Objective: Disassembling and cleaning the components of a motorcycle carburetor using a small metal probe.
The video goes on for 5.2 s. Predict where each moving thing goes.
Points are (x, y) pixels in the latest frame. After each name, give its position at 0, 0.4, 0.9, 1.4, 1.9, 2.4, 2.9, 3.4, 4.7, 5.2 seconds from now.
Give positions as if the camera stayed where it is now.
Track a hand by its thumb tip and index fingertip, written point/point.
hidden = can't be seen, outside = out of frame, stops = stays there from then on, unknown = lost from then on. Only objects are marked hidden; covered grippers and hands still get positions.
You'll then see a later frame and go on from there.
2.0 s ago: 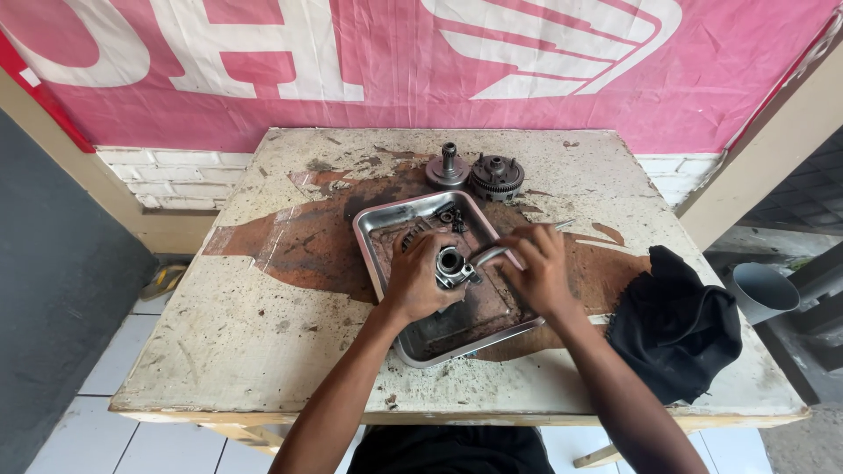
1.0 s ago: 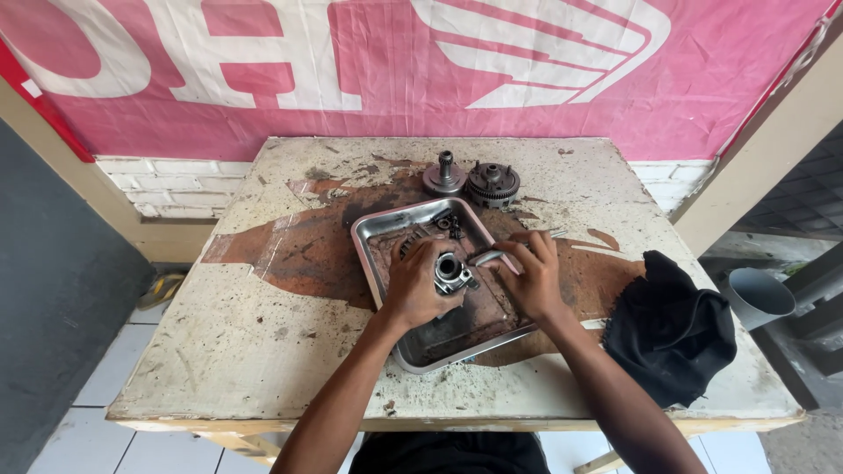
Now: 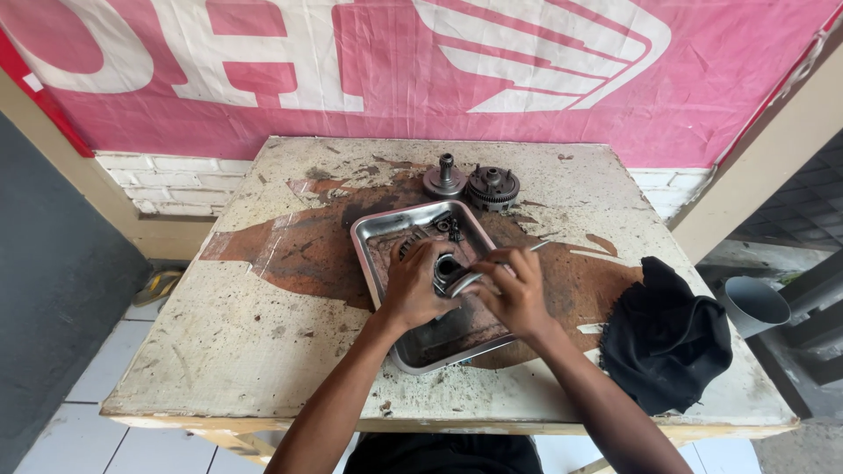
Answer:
curved metal probe tool: (478, 274) (507, 248) (511, 248) (501, 255) (502, 252) (483, 263) (471, 279) (464, 288) (493, 255) (484, 264)
left hand: (463, 288)/(453, 249) (457, 290)/(450, 253) (456, 291)/(449, 254) (458, 290)/(450, 254) (460, 289)/(451, 253) (458, 296)/(452, 250) (458, 298)/(454, 251) stops
right hand: (462, 283)/(472, 265) (491, 258)/(504, 242) (496, 257)/(508, 243) (486, 261)/(500, 247) (489, 257)/(500, 244) (474, 270)/(480, 256) (459, 286)/(466, 270) (456, 297)/(463, 278) (481, 266)/(492, 250) (471, 271)/(481, 254)

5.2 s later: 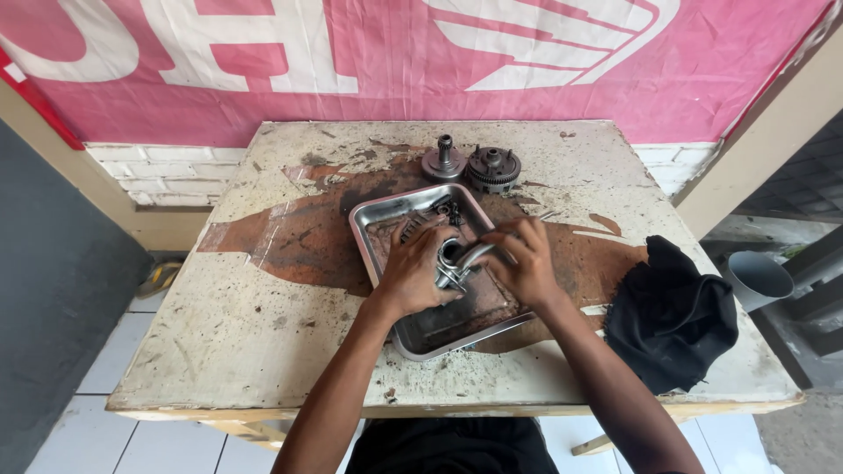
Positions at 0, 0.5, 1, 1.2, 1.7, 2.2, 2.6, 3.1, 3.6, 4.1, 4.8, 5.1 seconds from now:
curved metal probe tool: (485, 248) (478, 253) (473, 258) (505, 233) (494, 243) (484, 252) (477, 260) (487, 252) (488, 253) (495, 242) (471, 264) (499, 238)
right hand: (472, 255)/(482, 237) (466, 264)/(476, 246) (464, 265)/(474, 248) (491, 241)/(505, 225) (482, 252)/(494, 235) (472, 262)/(482, 244) (466, 269)/(477, 250) (473, 259)/(486, 241) (475, 262)/(487, 243) (481, 251)/(494, 234) (458, 276)/(470, 255) (485, 248)/(498, 231)

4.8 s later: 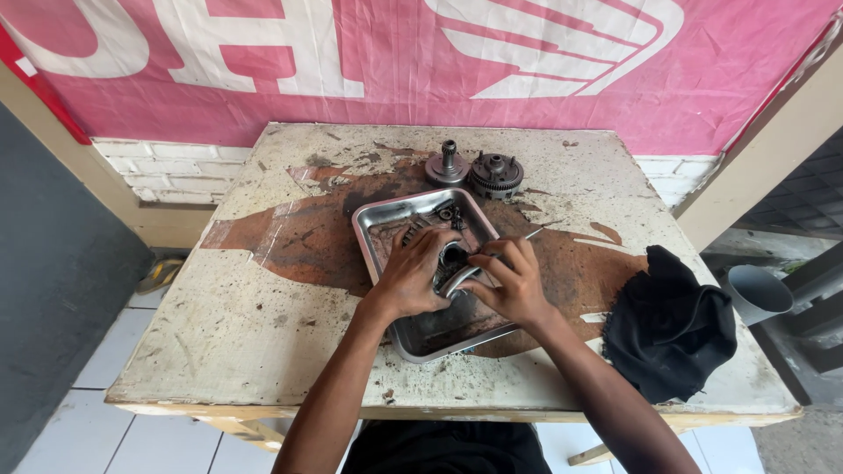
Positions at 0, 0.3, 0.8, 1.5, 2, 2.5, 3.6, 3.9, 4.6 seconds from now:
curved metal probe tool: (472, 269) (500, 244) (495, 248) (477, 262) (479, 264) (480, 261) (472, 270) (497, 244) (480, 265)
right hand: (459, 280)/(471, 259) (486, 253)/(499, 237) (480, 257)/(495, 240) (464, 270)/(477, 251) (467, 273)/(478, 252) (468, 269)/(481, 251) (459, 284)/(471, 261) (482, 255)/(499, 237) (468, 274)/(482, 253)

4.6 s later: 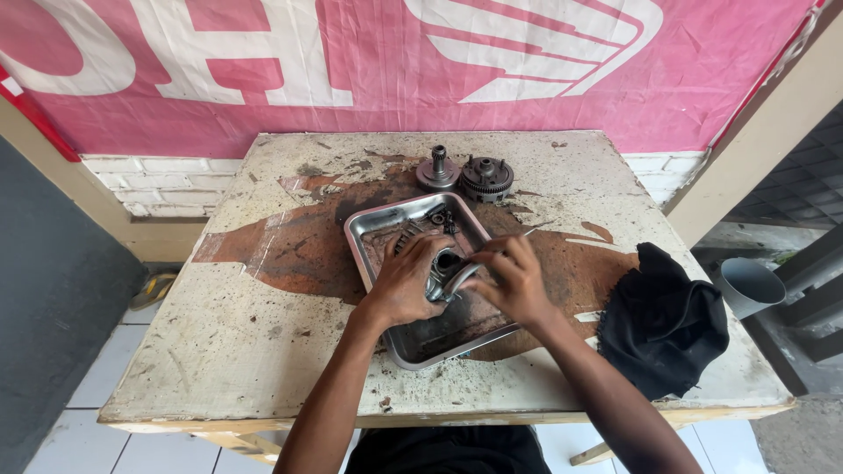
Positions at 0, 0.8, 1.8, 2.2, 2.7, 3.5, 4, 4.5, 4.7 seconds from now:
curved metal probe tool: (473, 267) (489, 245) (481, 253) (465, 268) (465, 271) (491, 246) (482, 257) (481, 261) (488, 251)
right hand: (461, 277)/(474, 255) (473, 256)/(488, 239) (464, 264)/(480, 246) (452, 278)/(467, 259) (447, 282)/(465, 263) (475, 258)/(491, 241) (468, 266)/(482, 248) (468, 270)/(483, 251) (472, 261)/(486, 244)

